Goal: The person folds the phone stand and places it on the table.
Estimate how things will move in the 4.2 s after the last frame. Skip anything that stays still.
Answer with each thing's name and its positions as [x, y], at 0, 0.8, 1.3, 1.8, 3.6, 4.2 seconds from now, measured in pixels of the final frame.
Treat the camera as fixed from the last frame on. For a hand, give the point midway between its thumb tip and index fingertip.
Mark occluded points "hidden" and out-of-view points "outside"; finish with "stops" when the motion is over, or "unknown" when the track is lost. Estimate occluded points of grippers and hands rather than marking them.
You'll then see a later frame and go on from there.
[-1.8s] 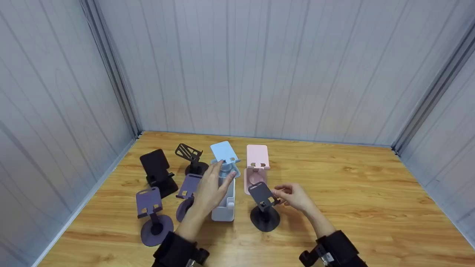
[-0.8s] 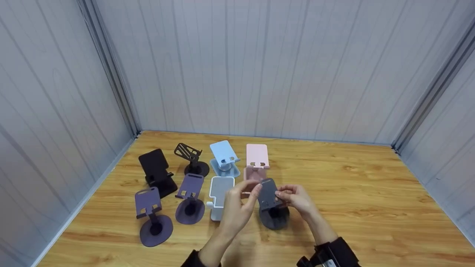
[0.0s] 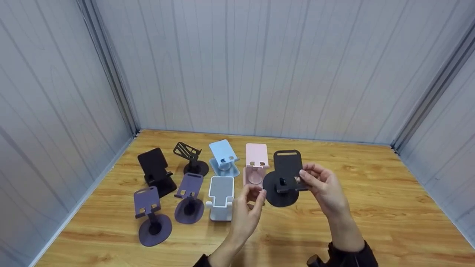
dark gray round-base phone stand: [285, 179] [278, 183] [281, 189] [279, 192] [273, 200] [276, 198]
left hand: [264, 189] [264, 195] [266, 197] [264, 199] [259, 198] [263, 197]
right hand: [297, 171] [290, 174] [289, 173] [288, 177] [279, 191] [284, 191]

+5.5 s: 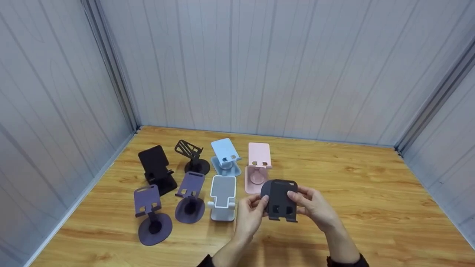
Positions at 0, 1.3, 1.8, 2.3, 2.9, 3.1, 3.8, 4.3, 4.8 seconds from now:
dark gray round-base phone stand: [280, 199] [282, 199] [282, 200] [278, 197] [276, 197] [276, 199] [310, 174] [300, 168] [293, 174]
right hand: [281, 190] [282, 191] [282, 193] [290, 184] [283, 194] [284, 196] [314, 170] [306, 164] [298, 170]

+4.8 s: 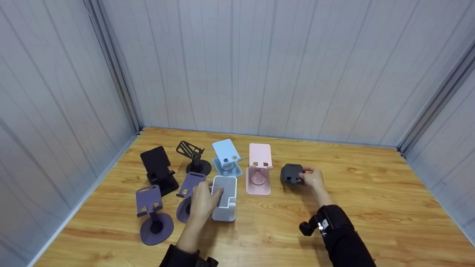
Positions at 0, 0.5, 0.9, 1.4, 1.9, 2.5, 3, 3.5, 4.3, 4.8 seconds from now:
white phone stand with gray pad: [226, 197] [225, 196] [228, 194] [241, 193] [256, 192] [271, 192] [279, 195] [277, 196] [267, 198] [265, 199]
left hand: [217, 185] [215, 185] [218, 182] [232, 180] [249, 181] [263, 181] [272, 192] [270, 197] [260, 189] [252, 188]
right hand: [299, 171] [296, 175] [298, 177] [304, 176] [283, 189] [274, 205] [278, 204] [277, 207] [265, 211] [263, 215]

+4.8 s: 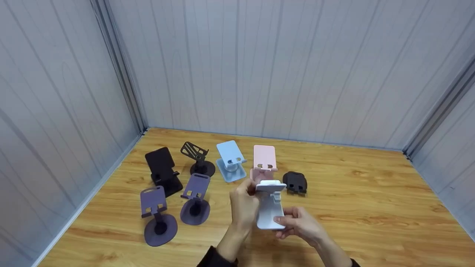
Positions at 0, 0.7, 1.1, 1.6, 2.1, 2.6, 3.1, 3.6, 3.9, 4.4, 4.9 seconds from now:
white phone stand with gray pad: [271, 202] [275, 199] [276, 199] [287, 192] [289, 189] [291, 189] [294, 185] [291, 186] [289, 186] [290, 185] [307, 176]
left hand: [257, 190] [269, 179] [266, 182] [276, 190] [279, 196] [279, 197] [280, 186] [278, 190] [277, 192] [279, 192] [249, 180]
right hand: [268, 218] [272, 211] [274, 210] [282, 202] [288, 197] [295, 189] [297, 190] [294, 191] [289, 191] [293, 191] [312, 181]

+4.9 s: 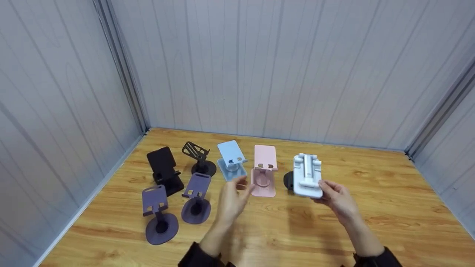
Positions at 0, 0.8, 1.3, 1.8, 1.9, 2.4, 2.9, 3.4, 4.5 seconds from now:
white phone stand with gray pad: [307, 176] hidden hidden [329, 182] stops
purple round-base phone stand: [197, 197] [197, 197] [201, 196] [206, 196] [209, 194] [228, 189] [243, 186] [256, 188] [273, 194]
left hand: [249, 180] [193, 181] [190, 185] [199, 183] [202, 182] [220, 179] [236, 178] [249, 180] [265, 187]

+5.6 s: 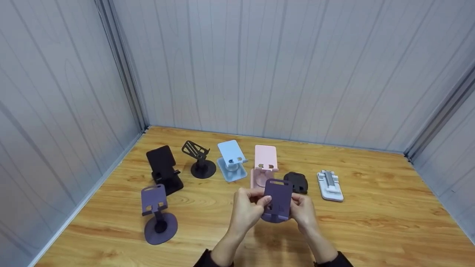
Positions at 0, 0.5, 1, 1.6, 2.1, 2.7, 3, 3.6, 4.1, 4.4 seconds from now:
purple round-base phone stand: [277, 200] [280, 204] [281, 205] [281, 203] [280, 202] [286, 200] [287, 200] [285, 201] stops
left hand: [269, 196] [270, 202] [272, 207] [273, 202] [272, 198] [274, 192] [270, 187] [273, 191] stops
right hand: [279, 197] [283, 196] [287, 197] [285, 193] [282, 191] [289, 191] [291, 190] [287, 193] stops

